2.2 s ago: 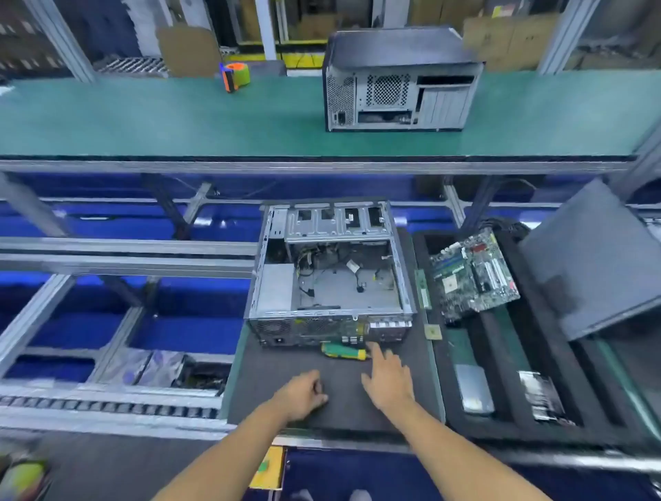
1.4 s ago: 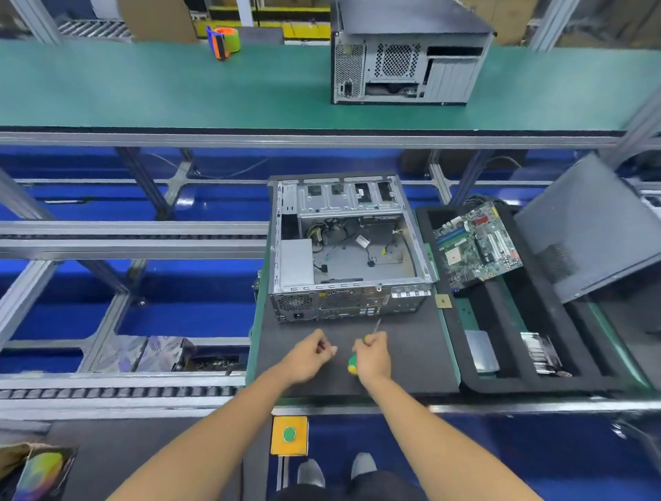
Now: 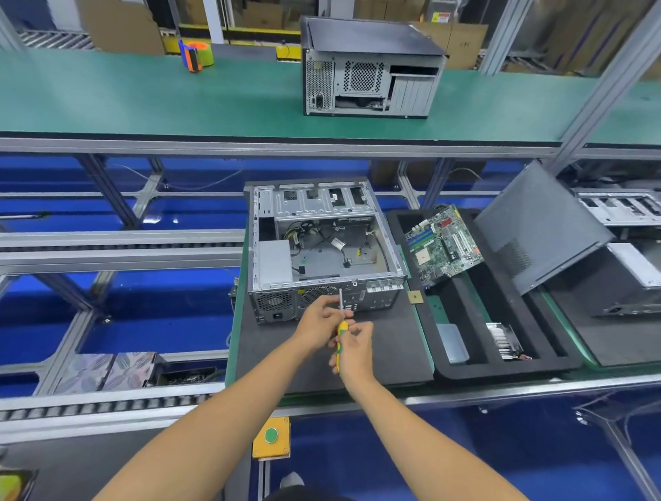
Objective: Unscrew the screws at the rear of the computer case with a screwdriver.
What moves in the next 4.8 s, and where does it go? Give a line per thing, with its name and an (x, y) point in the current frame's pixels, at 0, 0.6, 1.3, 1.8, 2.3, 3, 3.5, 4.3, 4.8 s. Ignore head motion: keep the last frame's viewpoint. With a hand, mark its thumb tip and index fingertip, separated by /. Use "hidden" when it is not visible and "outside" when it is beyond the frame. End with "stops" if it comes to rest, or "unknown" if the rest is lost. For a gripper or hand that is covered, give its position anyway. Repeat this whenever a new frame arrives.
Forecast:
left hand: (341, 314)/(339, 300) (342, 312)/(341, 300) (348, 312)/(343, 299) (353, 307)/(336, 296) (345, 310)/(339, 298) (351, 306)/(345, 299) (339, 306)/(336, 295) (341, 287)/(348, 291) (340, 287)/(348, 290)
right hand: (347, 332)/(349, 333) (349, 327)/(351, 330) (347, 333)/(359, 335) (348, 335)/(334, 340) (350, 334)/(352, 341) (341, 340)/(337, 343) (343, 339)/(332, 344) (347, 336)/(350, 339) (347, 334)/(340, 341)

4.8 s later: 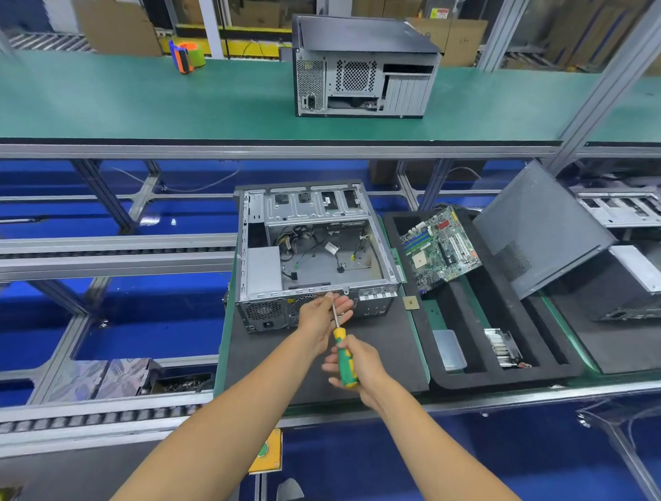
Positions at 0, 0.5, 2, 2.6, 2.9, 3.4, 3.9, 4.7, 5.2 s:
left hand: (331, 296)/(339, 299) (330, 296)/(339, 298) (329, 326)/(332, 326) (338, 329)/(331, 318) (338, 328)/(331, 317) (339, 328)/(331, 316) (335, 330)/(330, 318) (338, 331)/(333, 325) (328, 331)/(331, 322)
right hand: (338, 346)/(330, 353) (336, 347)/(333, 350) (333, 357)/(336, 361) (334, 350)/(337, 356) (336, 350)/(340, 354) (336, 352)/(342, 355) (339, 353)/(332, 362) (340, 359)/(329, 371) (338, 351)/(331, 361)

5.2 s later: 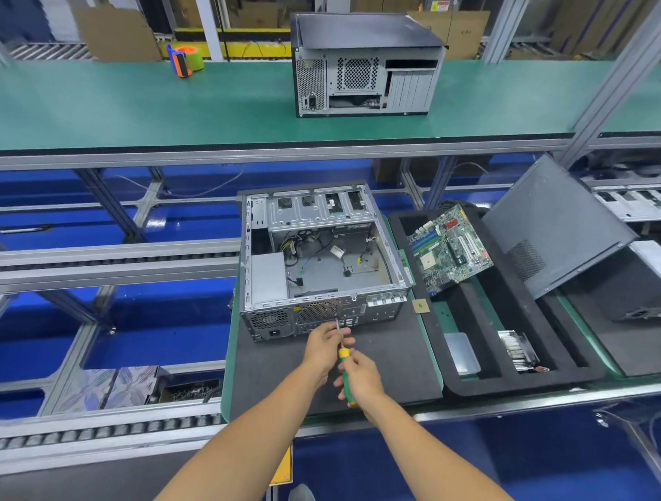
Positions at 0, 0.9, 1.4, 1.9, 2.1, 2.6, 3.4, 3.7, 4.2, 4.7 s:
right hand: (347, 359)/(340, 370) (345, 361)/(346, 367) (344, 361)/(344, 367) (343, 363)/(343, 368) (344, 362)/(343, 367) (346, 359)/(344, 367) (346, 359)/(344, 366) (349, 353)/(344, 366) (353, 368)/(337, 379) (343, 373)/(338, 374)

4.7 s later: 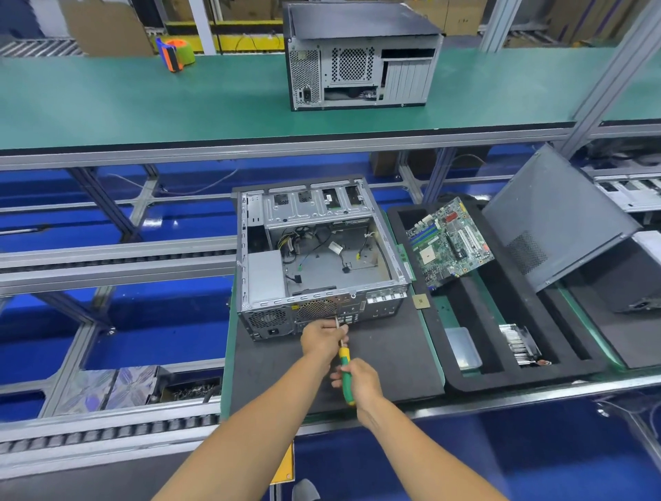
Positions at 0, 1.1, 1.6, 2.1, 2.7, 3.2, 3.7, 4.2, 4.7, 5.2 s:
green and yellow screwdriver: (345, 358) (344, 358) (350, 367) (336, 344) (341, 358) (345, 362) (340, 356) (350, 359) (343, 357) (351, 364)
left hand: (346, 330)/(339, 329) (355, 345)/(346, 344) (351, 345)/(349, 349) (340, 344)/(339, 346) (345, 341)/(344, 349) (337, 344)/(349, 345) (349, 347)/(338, 368) (339, 344)/(360, 356) (350, 343)/(347, 365) (346, 339)/(351, 350)
right hand: (344, 371)/(338, 373) (343, 366)/(345, 372) (341, 301)/(335, 263) (340, 301)/(328, 288) (339, 301)/(322, 288) (340, 301)/(321, 289) (339, 300)/(320, 288) (339, 301)/(317, 283) (340, 301)/(320, 292) (338, 302)/(318, 289)

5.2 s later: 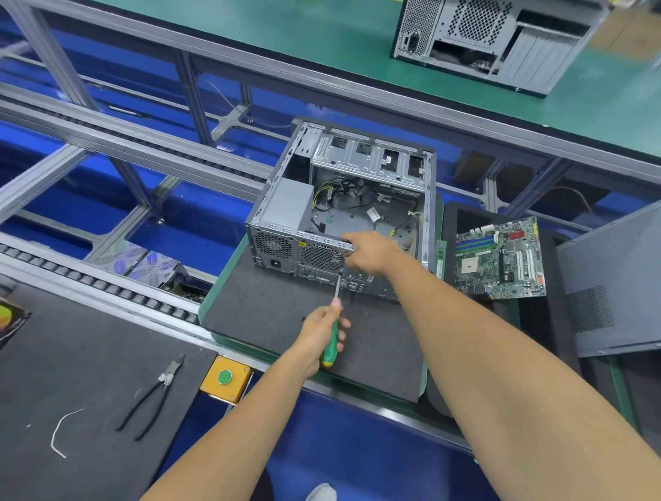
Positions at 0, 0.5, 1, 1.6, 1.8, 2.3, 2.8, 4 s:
left hand: (339, 299)/(340, 314) (332, 300)/(332, 317) (345, 309)/(325, 313) (326, 300)/(338, 316) (343, 306)/(324, 314) (329, 300)/(337, 315) (324, 302)/(339, 320) (329, 300)/(332, 309)

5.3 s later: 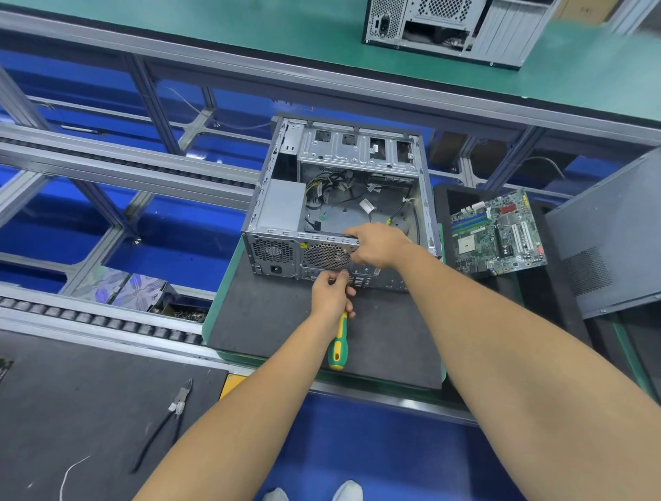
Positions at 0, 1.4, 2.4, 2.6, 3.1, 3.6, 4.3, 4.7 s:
green and yellow screwdriver: (342, 327) hidden (295, 275) (290, 280) (290, 281) (296, 298) stops
left hand: (343, 272)/(344, 282) (311, 261)/(304, 266) (298, 271)/(301, 248) (296, 270)/(298, 247) (297, 271)/(302, 252) (310, 273)/(300, 281) (302, 271)/(311, 280) (292, 269)/(310, 277)
right hand: (357, 259)/(342, 246) (355, 258)/(339, 241) (355, 256)/(340, 232) (356, 256)/(341, 232) (356, 257)/(339, 234) stops

